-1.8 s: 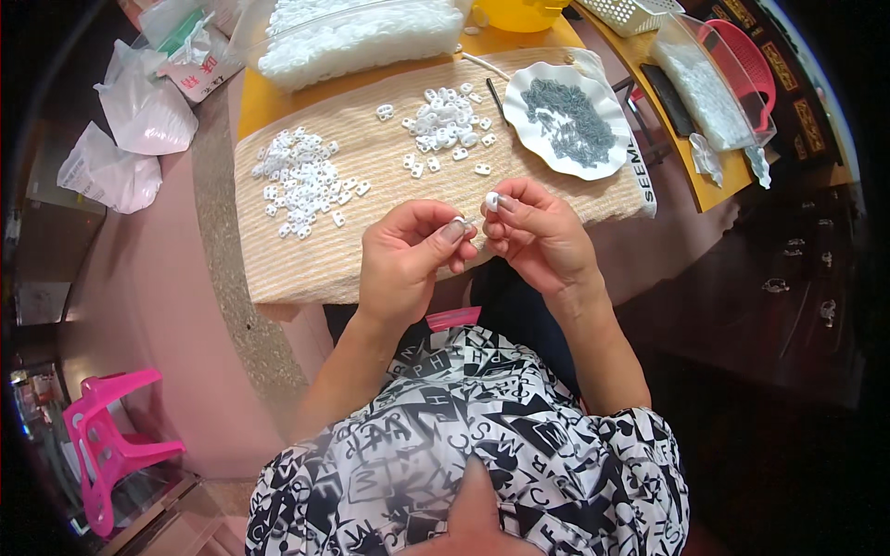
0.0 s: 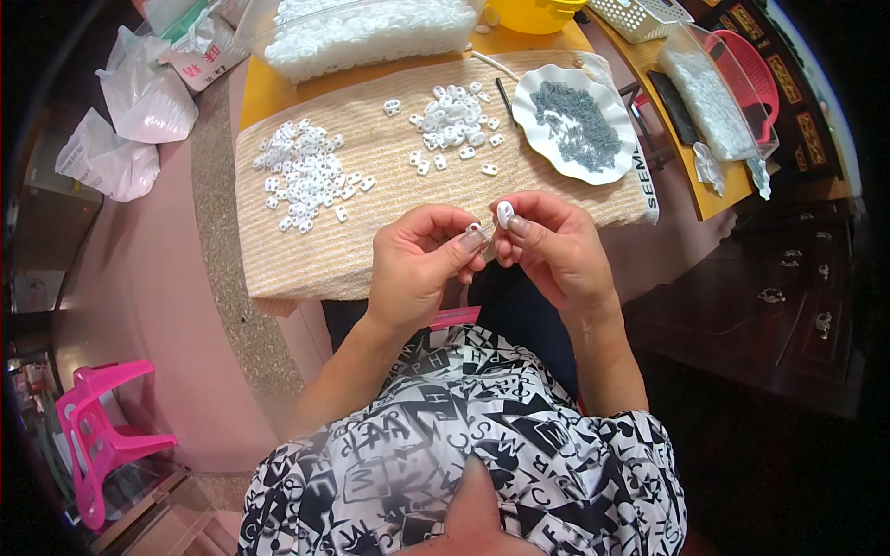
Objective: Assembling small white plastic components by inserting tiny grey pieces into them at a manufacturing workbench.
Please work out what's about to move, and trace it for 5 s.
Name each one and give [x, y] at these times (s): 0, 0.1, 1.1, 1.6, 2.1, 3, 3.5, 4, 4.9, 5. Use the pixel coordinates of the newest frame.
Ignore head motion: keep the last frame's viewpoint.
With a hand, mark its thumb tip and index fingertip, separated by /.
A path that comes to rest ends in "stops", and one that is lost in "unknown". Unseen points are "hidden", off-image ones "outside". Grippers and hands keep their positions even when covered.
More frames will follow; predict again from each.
small white rounded plastic housing: [505, 214] [503, 214] [496, 218] stops
right hand: [518, 223]/[500, 202] [516, 222]/[497, 204] [505, 228]/[496, 215] [506, 232]/[497, 212] [508, 235]/[498, 211] [499, 236]/[492, 218] [508, 229]/[502, 214] [514, 224]/[495, 217] [510, 229]/[500, 218] [507, 232]/[498, 219]

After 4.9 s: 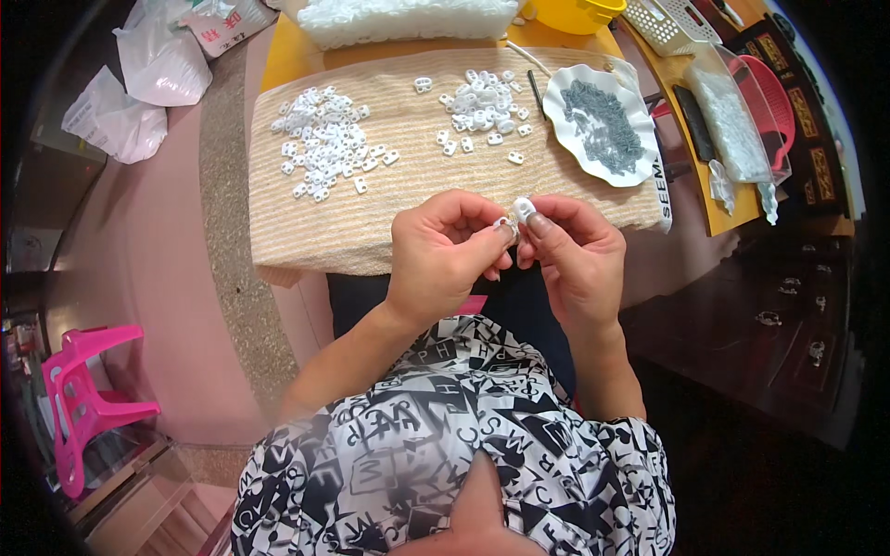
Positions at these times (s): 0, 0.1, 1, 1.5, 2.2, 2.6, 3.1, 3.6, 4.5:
small white plastic insert with holes: [505, 225] [506, 225] [510, 227] [511, 243] [508, 238] [507, 236] [503, 240] [501, 245] [497, 229]
small white rounded plastic housing: [524, 210] [522, 211] [520, 219] [521, 234] [512, 245] [515, 229] [511, 234] [509, 239] [505, 223]
left hand: [505, 224]/[506, 222] [505, 225]/[506, 222] [513, 236]/[508, 218] [514, 254]/[524, 214] [507, 259]/[512, 234] [511, 253]/[521, 209] [506, 250]/[521, 210] [504, 254]/[516, 216] [501, 238]/[513, 203]
right hand: [539, 218]/[529, 206] [536, 221]/[527, 206] [539, 226]/[527, 212] [536, 237]/[527, 224] [521, 251]/[514, 235] [532, 237]/[518, 214] [526, 240]/[517, 220] [525, 244]/[517, 226] [522, 230]/[510, 214]

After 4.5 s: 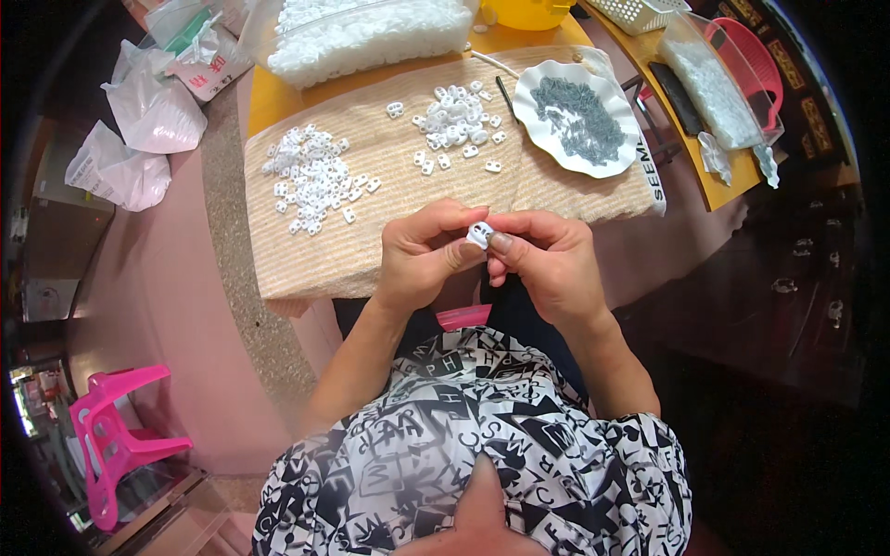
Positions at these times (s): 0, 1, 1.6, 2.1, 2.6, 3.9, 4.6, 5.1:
small white plastic insert with holes: [474, 240] [470, 260] [470, 253] [469, 248] [471, 258] [481, 228] hidden hidden
small white rounded plastic housing: [481, 234] [477, 254] [476, 245] [476, 241] [476, 252] [485, 223] hidden hidden
left hand: [480, 249]/[486, 213] [481, 266]/[480, 238] [472, 261]/[480, 224] [469, 255]/[480, 221] [468, 260]/[478, 231] [461, 230]/[479, 203] [425, 193]/[421, 180] [427, 149]/[435, 134]
right hand: [498, 239]/[485, 224] [492, 259]/[484, 244] [491, 251]/[481, 235] [494, 246]/[481, 231] [495, 253]/[483, 240] [503, 223]/[491, 215] outside [562, 130]/[553, 118]

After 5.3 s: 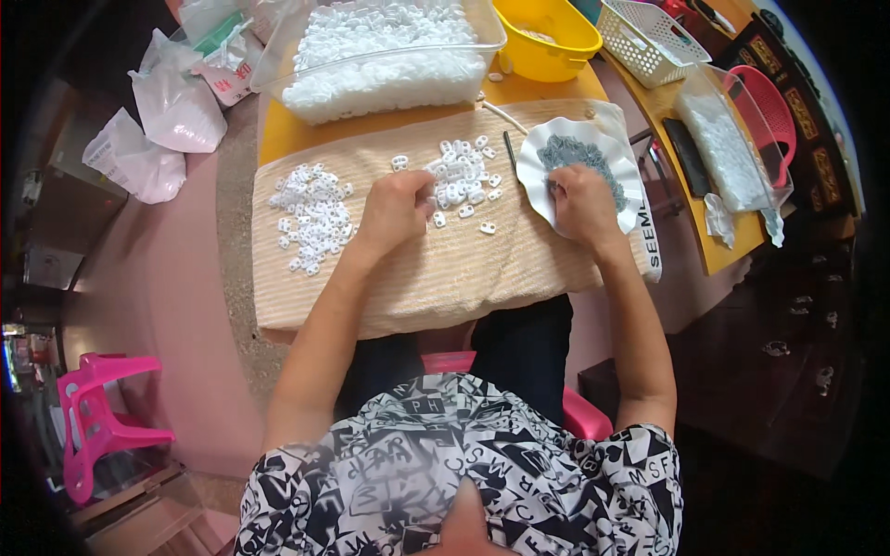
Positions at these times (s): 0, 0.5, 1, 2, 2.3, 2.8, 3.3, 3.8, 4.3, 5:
small white plastic insert with holes: hidden [415, 201] [416, 259] [472, 306] [473, 310] [472, 318] [473, 310] [450, 276] [378, 233] [400, 241]
left hand: [425, 204]/[434, 184] [414, 208]/[416, 201] [413, 262]/[423, 253] [463, 308]/[471, 289] [465, 309]/[469, 289] [468, 315]/[470, 296] [477, 317]/[476, 296] [444, 277]/[446, 270] [372, 234]/[374, 229] [396, 242]/[397, 239]
right hand: [559, 187]/[554, 183] [572, 181]/[568, 180] [465, 261]/[459, 280] [488, 300]/[482, 301] [487, 303]/[481, 302] [487, 310]/[484, 311] [487, 308]/[482, 310] [513, 274]/[502, 267] [479, 195]/[475, 187] [489, 200]/[479, 187]

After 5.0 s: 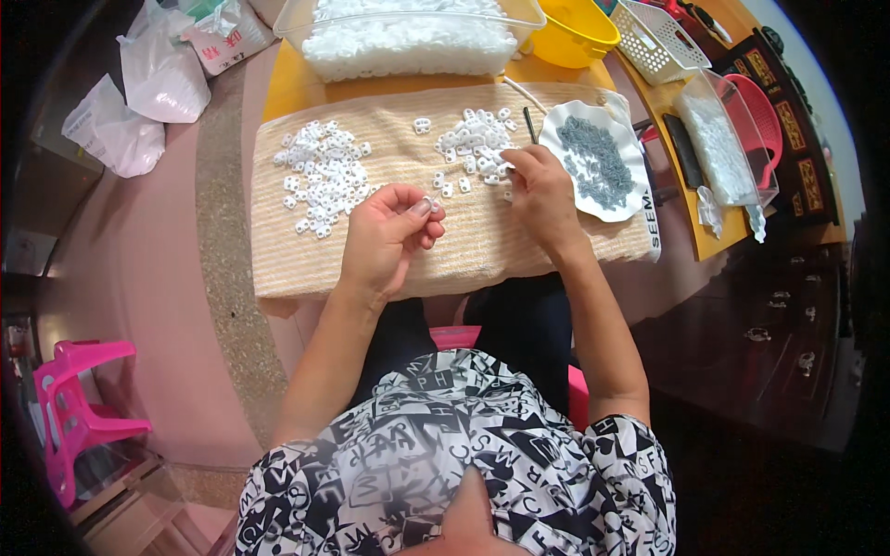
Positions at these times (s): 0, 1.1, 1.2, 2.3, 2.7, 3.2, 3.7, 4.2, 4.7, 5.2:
small white plastic insert with holes: [430, 203] [493, 257] [494, 258] [501, 261] [502, 263] [504, 267] [506, 269] [510, 278] [509, 285] [509, 290]
small white rounded plastic housing: hidden [528, 242] [529, 243] [533, 246] [522, 246] [520, 251] [516, 259] [519, 269] [516, 277] [517, 280]
left hand: [425, 204]/[426, 200] [486, 255]/[488, 250] [487, 255]/[489, 251] [495, 260]/[496, 255] [499, 262]/[499, 257] [496, 264]/[499, 259] [506, 268]/[503, 261] [509, 287]/[522, 251] [510, 290]/[518, 257] [511, 298]/[516, 269]
right hand: [515, 171]/[506, 158] [538, 254]/[526, 220] [537, 256]/[526, 222] [543, 249]/[531, 233] [533, 256]/[525, 236] [533, 260]/[524, 242] [530, 269]/[521, 252] [531, 275]/[524, 258] [528, 280]/[523, 265] [530, 282]/[523, 269]

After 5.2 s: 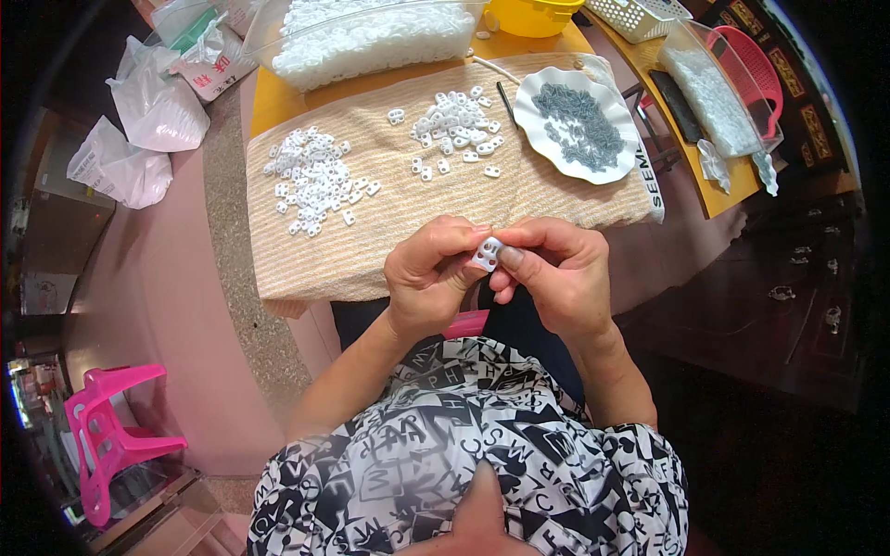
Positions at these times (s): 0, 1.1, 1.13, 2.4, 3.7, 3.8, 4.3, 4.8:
left hand: [488, 267]/[487, 237] [485, 253]/[486, 218] [485, 254]/[487, 218] [475, 252]/[486, 222] [478, 246]/[468, 239] [477, 248]/[468, 242] [462, 245]/[461, 235] [471, 247]/[464, 230]
right hand: [505, 249]/[497, 237] [504, 241]/[493, 226] [504, 241]/[493, 226] [500, 241]/[487, 229] [500, 240]/[482, 222] [498, 238]/[483, 220] [488, 242]/[480, 231] [485, 241]/[478, 233]

